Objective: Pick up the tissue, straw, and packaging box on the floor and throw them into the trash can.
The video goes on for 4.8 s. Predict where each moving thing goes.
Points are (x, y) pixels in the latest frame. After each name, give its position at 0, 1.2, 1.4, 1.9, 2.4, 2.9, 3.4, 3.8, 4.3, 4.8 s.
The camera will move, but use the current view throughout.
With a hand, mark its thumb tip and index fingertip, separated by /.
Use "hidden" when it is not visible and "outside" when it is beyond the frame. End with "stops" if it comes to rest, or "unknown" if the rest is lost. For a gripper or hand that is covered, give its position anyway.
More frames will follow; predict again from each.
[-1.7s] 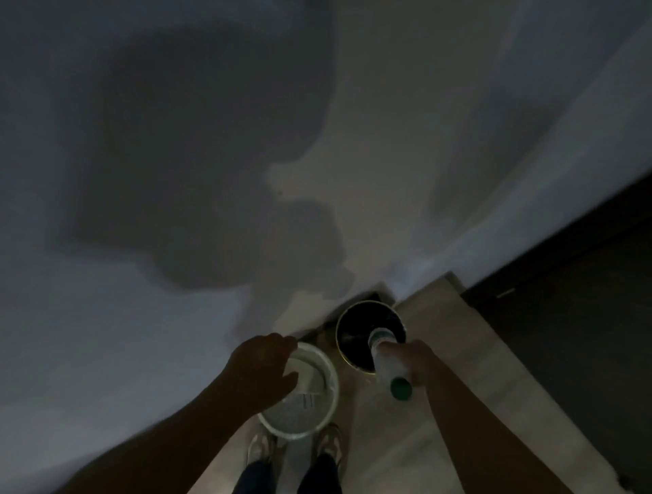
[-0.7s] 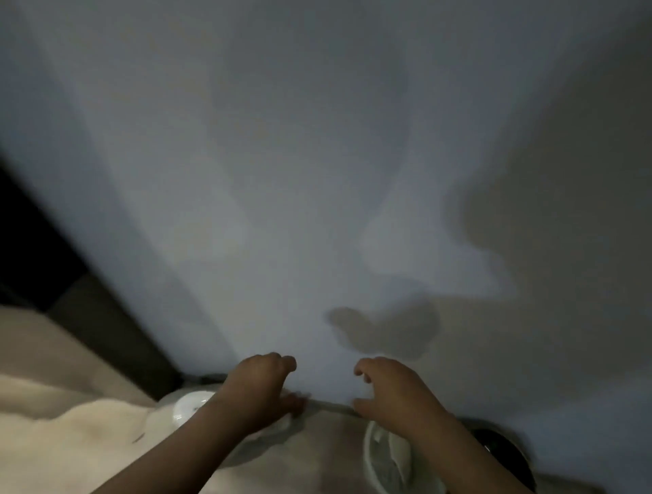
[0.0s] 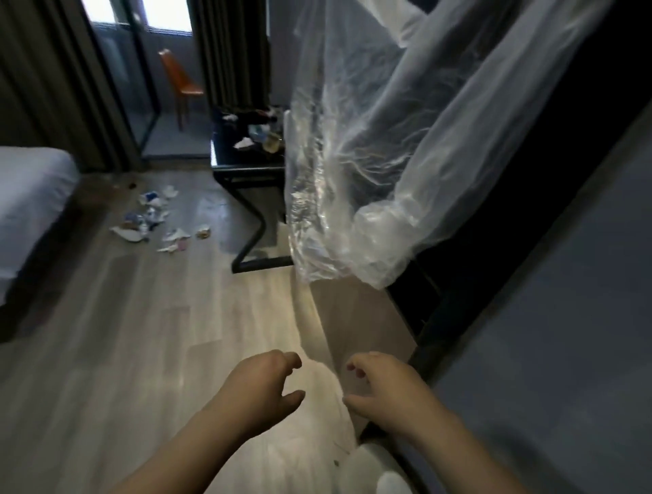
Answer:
left hand: (310, 383)/(309, 353) (104, 190)/(103, 184) (107, 172)/(105, 166) (116, 141)/(115, 140) (105, 127)/(105, 126) (117, 126)/(118, 127) (139, 145)/(139, 146) (150, 186)/(150, 186) (167, 232)/(167, 231) (168, 245)/(171, 243)
right hand: (341, 390)/(340, 357) (128, 186)/(133, 180) (130, 172)/(134, 168) (140, 145)/(143, 144) (131, 133)/(136, 134) (142, 132)/(146, 134) (163, 141)/(167, 144) (173, 183)/(176, 185) (182, 230)/(183, 230) (185, 236)/(186, 236)

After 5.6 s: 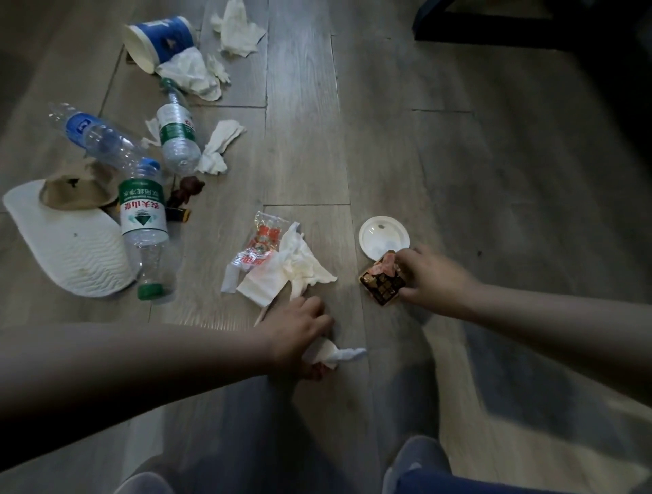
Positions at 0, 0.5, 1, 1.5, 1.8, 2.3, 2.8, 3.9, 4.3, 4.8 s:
crumpled white tissues: (290, 268) (290, 268) (290, 266) (293, 261) (301, 262) (304, 259) (302, 269) (217, 283) (180, 298) (175, 309)
small red packet: (317, 371) (319, 355) (256, 268) (267, 300) stops
white round cup lid: (384, 237) (384, 237) (397, 251) (376, 259) (376, 259) (371, 273) (366, 280) (356, 303) (317, 289) (257, 273)
dark brown and gold snack packet: (384, 279) (379, 286) (360, 302) (358, 302) (358, 302) (354, 298) (349, 300) (346, 307) (310, 296) (255, 278)
left hand: (326, 371)/(334, 327) (324, 352)/(322, 324) (281, 294)/(265, 233) (298, 279)/(274, 200) (308, 296)/(282, 229) (314, 292)/(297, 216) (311, 289)/(299, 242) (225, 292)/(223, 280) (190, 304)/(180, 294) (179, 317)/(166, 309)
right hand: (398, 288)/(392, 257) (386, 286)/(380, 252) (361, 289)/(371, 259) (354, 302)/(368, 224) (350, 311)/(369, 231) (355, 316)/(365, 245) (355, 317)/(365, 254) (361, 326)/(345, 280) (328, 323)/(313, 266) (268, 306)/(256, 248)

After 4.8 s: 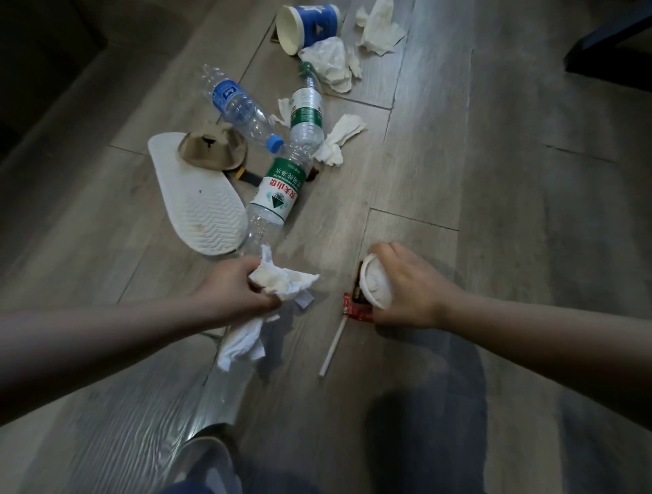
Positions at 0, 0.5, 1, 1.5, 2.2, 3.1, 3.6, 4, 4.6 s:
crumpled white tissues: (270, 287) (320, 290) (329, 272) (370, 280) (366, 268) (397, 286) (386, 277) (378, 261) (355, 207)
small red packet: (357, 308) (357, 308) (357, 308) (357, 308) (357, 308) (412, 311) (403, 306) (403, 283) (408, 186)
white straw: (334, 343) (334, 343) (334, 343) (334, 343) (334, 343) (360, 363) (383, 356) (387, 339) (424, 271)
white round cup lid: (375, 281) (446, 313) (455, 305) (454, 311) (461, 306) (479, 308) (482, 302) (474, 294) (559, 172)
dark brown and gold snack packet: (360, 283) (423, 314) (429, 306) (429, 311) (435, 307) (451, 308) (452, 301) (445, 296) (499, 201)
left hand: (278, 298)/(271, 287) (319, 307)/(316, 282) (329, 284)/(326, 276) (375, 301)/(360, 272) (366, 290)/(352, 273) (398, 311)/(381, 293) (387, 302)/(379, 289) (378, 287)/(378, 277) (371, 223)/(370, 222)
right hand: (364, 315)/(365, 252) (435, 345)/(434, 282) (436, 335)/(443, 270) (437, 341)/(441, 276) (443, 339)/(448, 271) (456, 336)/(467, 266) (455, 331)/(469, 265) (449, 326)/(460, 264) (489, 234)/(530, 188)

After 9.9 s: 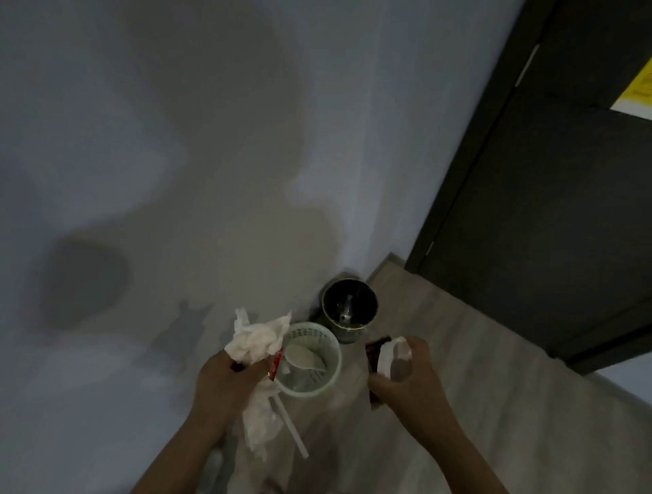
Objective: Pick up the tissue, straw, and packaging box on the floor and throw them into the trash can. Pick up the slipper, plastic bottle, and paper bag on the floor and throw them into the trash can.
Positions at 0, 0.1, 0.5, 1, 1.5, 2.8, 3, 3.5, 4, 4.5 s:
crumpled white tissues: (258, 351) (264, 334) (288, 309) (307, 332) (314, 333) hidden hidden hidden hidden hidden
small red packet: (275, 366) (280, 345) (295, 315) (304, 331) (311, 343) hidden hidden hidden hidden hidden
white straw: (290, 425) (293, 392) (311, 352) (320, 331) hidden (304, 316) (304, 316) hidden hidden hidden
white round cup lid: (394, 359) (383, 343) (354, 310) (354, 327) (332, 345) (309, 325) (309, 325) hidden hidden hidden
dark brown and gold snack packet: (374, 359) (366, 347) (344, 317) (345, 335) (323, 352) (316, 301) hidden hidden hidden hidden
left hand: (271, 358)/(263, 355) (275, 338)/(267, 333) (293, 311)/(290, 308) (313, 331)/(303, 330) (301, 344)/(300, 343) (255, 262)/(241, 244) (181, 240)/(158, 213) unknown
right hand: (368, 384)/(390, 347) (363, 366)/(379, 334) (337, 320)/(353, 302) (339, 328)/(352, 318) (319, 347)/(333, 336) (285, 241)/(272, 223) (227, 208)/(203, 184) unknown

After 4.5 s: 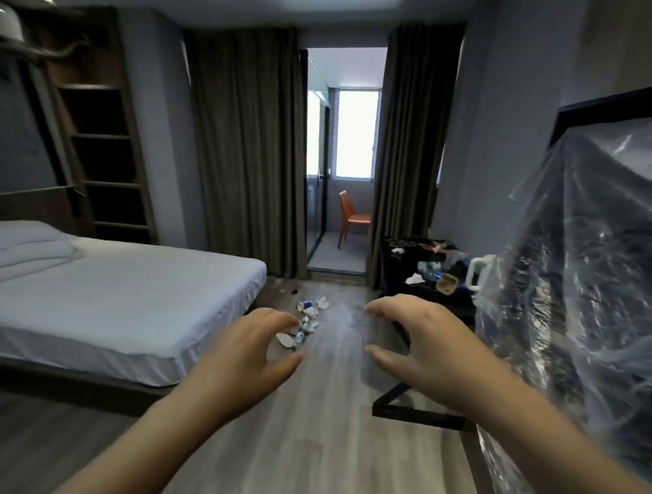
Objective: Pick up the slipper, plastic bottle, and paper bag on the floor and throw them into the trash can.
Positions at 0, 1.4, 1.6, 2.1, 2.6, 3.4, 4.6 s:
clear bottle with green label and cap: (300, 337) (300, 337) (300, 337) (300, 337) (300, 337) (300, 337) (314, 338)
left hand: (303, 357)/(303, 323) (291, 244)/(291, 240) (291, 245)/(289, 241) (279, 240)/(278, 238) (283, 244)/(282, 244) (287, 295)/(286, 295) (291, 334)/(290, 328)
right hand: (364, 345)/(358, 305) (318, 242)/(318, 236) (317, 240)/(317, 235) (301, 236)/(302, 233) (303, 242)/(304, 241) (304, 298)/(308, 301) (310, 336)/(313, 337)

